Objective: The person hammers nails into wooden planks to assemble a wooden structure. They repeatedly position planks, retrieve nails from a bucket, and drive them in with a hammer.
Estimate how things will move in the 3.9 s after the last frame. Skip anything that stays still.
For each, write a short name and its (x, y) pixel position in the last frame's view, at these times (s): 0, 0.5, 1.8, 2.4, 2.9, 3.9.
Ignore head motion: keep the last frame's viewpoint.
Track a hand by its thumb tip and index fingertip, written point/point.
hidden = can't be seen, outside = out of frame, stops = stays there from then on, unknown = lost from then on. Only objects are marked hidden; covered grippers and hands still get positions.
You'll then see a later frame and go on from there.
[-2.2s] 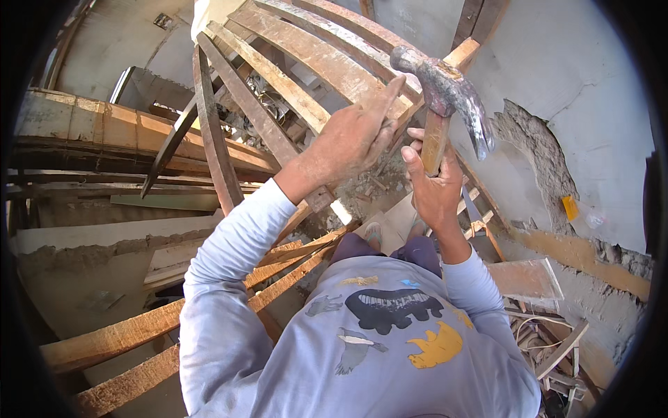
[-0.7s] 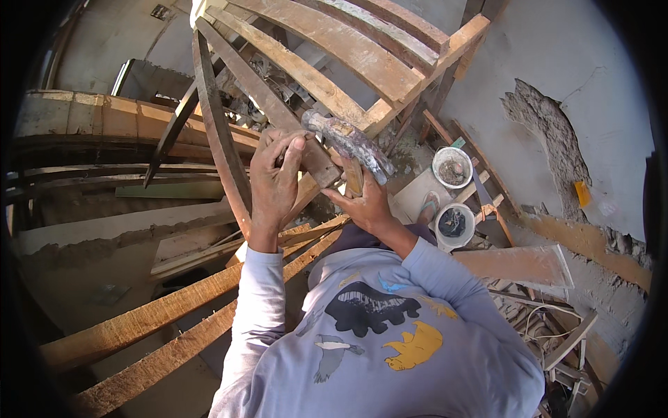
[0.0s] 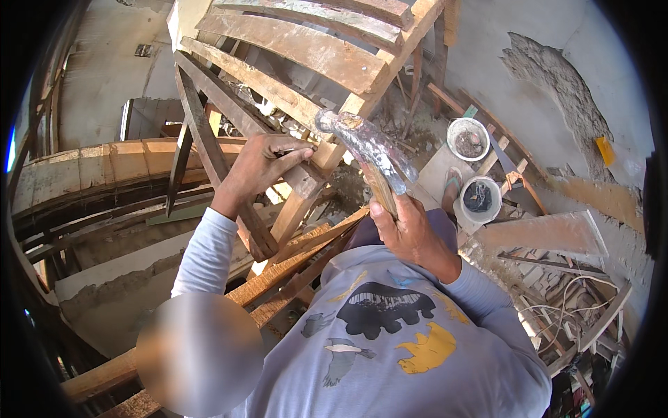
claw hammer with wooden handle: (372, 170) (361, 174) (398, 166) (415, 156) (450, 117) (413, 169)
gray-brown wooden plank: (238, 113) (238, 113) (238, 113) (238, 113) (225, 100) (211, 86)
left hand: (309, 153)/(307, 150) (311, 164)/(311, 157) (316, 167)/(320, 161) (316, 171)/(320, 164) (254, 111)/(274, 114) (265, 116)/(277, 122)
right hand: (375, 207)/(375, 185) (374, 219)/(380, 190) (396, 215)/(399, 198) (408, 198)/(414, 192) (413, 142)/(420, 144) (395, 172)/(394, 160)

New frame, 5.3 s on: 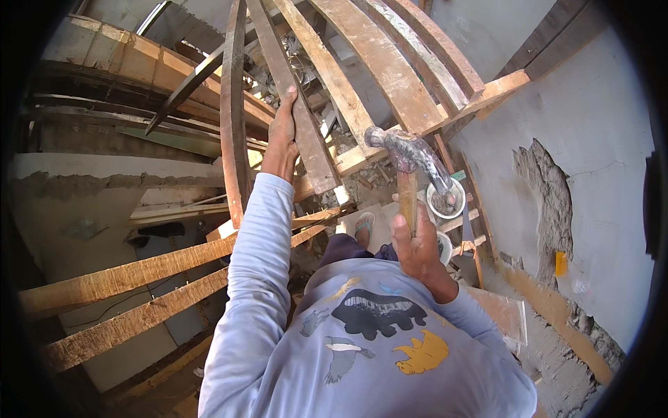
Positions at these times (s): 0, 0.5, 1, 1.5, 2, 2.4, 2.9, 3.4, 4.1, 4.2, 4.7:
claw hammer with wooden handle: (406, 180) (394, 188) (414, 189) (425, 198) (371, 162) (371, 114) (377, 127) (386, 180) (381, 186) (377, 189) (382, 186)
small metal nail: hidden hidden hidden hidden (355, 191) (343, 149) (340, 149) (342, 161) stops
left hand: (294, 87)/(307, 97) (290, 90)/(306, 97) (287, 89)/(302, 99) (310, 181)/(341, 177) (353, 183)/(355, 180) (336, 152)/(336, 149) (335, 146)/(338, 143) (337, 165)/(334, 160) (337, 165)/(330, 163) (337, 165)/(332, 163) (331, 164)/(331, 163)
right hand: (396, 219)/(399, 199) (396, 219)/(384, 204) (408, 220)/(400, 203) (384, 219)/(393, 203) (356, 200)/(359, 183) (357, 154)/(360, 145) (360, 161)/(363, 157) (385, 216)/(395, 187) (382, 223)/(394, 182) stops

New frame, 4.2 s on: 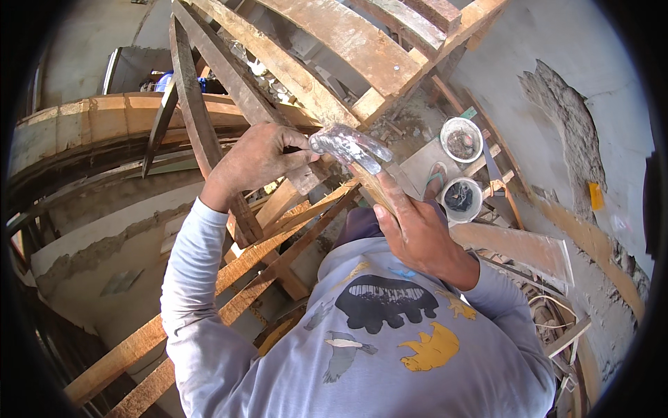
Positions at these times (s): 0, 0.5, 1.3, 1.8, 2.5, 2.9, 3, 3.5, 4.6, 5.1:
claw hammer with wooden handle: (364, 173) (370, 169) (367, 172) (371, 173) (384, 175) (386, 167) (385, 167) (377, 167) (413, 195) (367, 182)
gray-brown wooden plank: (239, 89) (239, 89) (239, 89) (239, 89) (238, 82) (223, 74) (224, 75) (248, 92) stops
left hand: (316, 157)/(312, 154) (308, 157)/(310, 155) (301, 154)/(307, 151) (311, 158)/(313, 156) (272, 89)/(275, 89) (270, 88)/(245, 88) (263, 89)/(235, 102) (253, 89)/(282, 102) (252, 88)/(281, 99) (251, 91)/(277, 99)
right hand: (381, 213)/(380, 162) (382, 212)/(381, 160) (384, 210)/(383, 167) (384, 211)/(382, 169) (387, 211)/(389, 167) (394, 209)/(391, 172) (393, 207)/(391, 170) (385, 204)/(389, 170) (385, 219)/(385, 184) (379, 207)/(382, 179)

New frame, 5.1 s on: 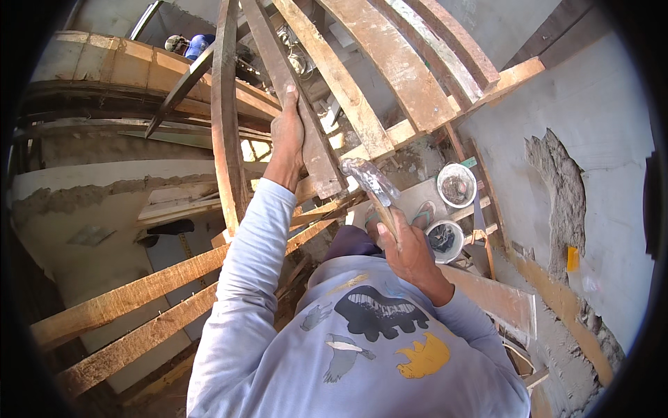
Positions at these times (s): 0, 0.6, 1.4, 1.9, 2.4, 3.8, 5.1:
claw hammer with wooden handle: (378, 202) (445, 206) (349, 176) (283, 73) (276, 60) (290, 58) (285, 58)
gray-brown wooden plank: (288, 88) (286, 88) (276, 75) (270, 78) (290, 83) (281, 70) (298, 93)
dark reddish-brown wooden plank: (224, 117) (224, 117) (224, 117) (230, 104) (257, 107) (245, 96) (251, 128)
left hand: (291, 87)/(309, 102) (291, 87)/(309, 101) (291, 90)/(299, 98) (247, 118)/(252, 128) (263, 97)/(272, 113) (264, 101)/(281, 111) (263, 119)/(287, 127)
right hand: (384, 226)/(392, 202) (405, 219)/(412, 207) (341, 191)/(346, 163) (290, 91)/(287, 87) (276, 76)/(275, 71) (288, 78)/(285, 73) (280, 76)/(279, 70)

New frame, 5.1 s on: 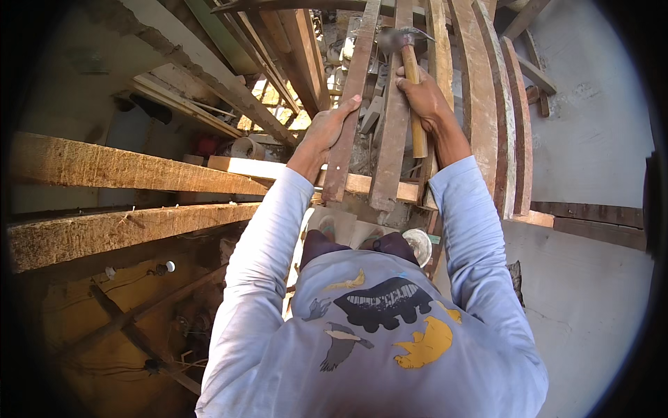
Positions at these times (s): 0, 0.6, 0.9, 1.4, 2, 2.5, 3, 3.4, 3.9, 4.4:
claw hammer with wooden handle: (411, 71) (463, 85) (455, 161) (317, 202) (313, 221) (323, 170) (369, 136) (343, 140) (338, 167) (344, 182)
gray-brown wooden plank: (397, 104) (296, 122) stops
dark reddish-brown wooden plank: (352, 99) (355, 86) (346, 95) stops
small metal nail: hidden hidden hidden hidden hidden (316, 190) (331, 163) (333, 162) (334, 161) hidden
left hand: (358, 98)/(360, 117) (360, 94)/(363, 108) (326, 85)/(333, 95) (283, 230)/(292, 180) (294, 227)/(311, 208) (316, 202)/(320, 196) (328, 169)/(333, 165) (331, 172)/(333, 163) stops
right hand: (396, 80)/(396, 73) (443, 91)/(443, 80) (420, 172)/(424, 166) (309, 228)/(316, 211) (311, 241)/(316, 230) (320, 205)/(329, 195) (376, 188)/(379, 155) (390, 192)/(368, 148) (394, 208)/(352, 161) (395, 220)/(355, 172)

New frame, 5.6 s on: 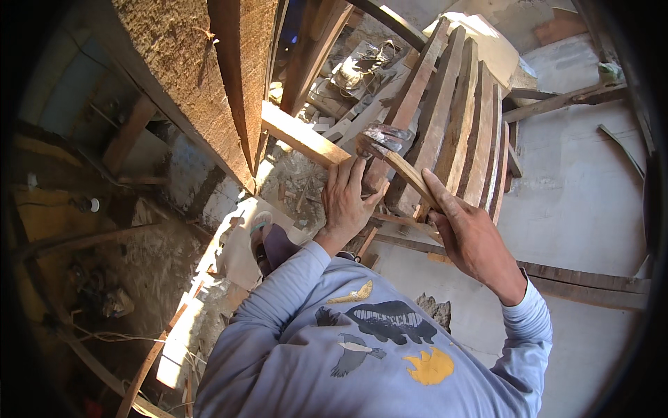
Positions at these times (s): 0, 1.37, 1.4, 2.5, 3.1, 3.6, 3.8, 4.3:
claw hammer with wooden handle: (404, 168) (400, 169) (401, 168) (438, 144) (418, 159) (469, 121) (398, 173) (442, 170)
left hand: (380, 185)/(364, 154) (376, 182)/(362, 149) (376, 182)/(362, 149) (367, 194)/(351, 171) (366, 193)/(350, 171) (365, 191)/(349, 171) (369, 192)/(354, 170) (374, 196)/(356, 175)
right hand: (436, 219)/(431, 165) (434, 218)/(438, 165) (433, 219)/(435, 168) (445, 212)/(455, 160) (436, 215)/(446, 163) (453, 205)/(476, 151) (435, 219)/(438, 173) (443, 223)/(450, 199)

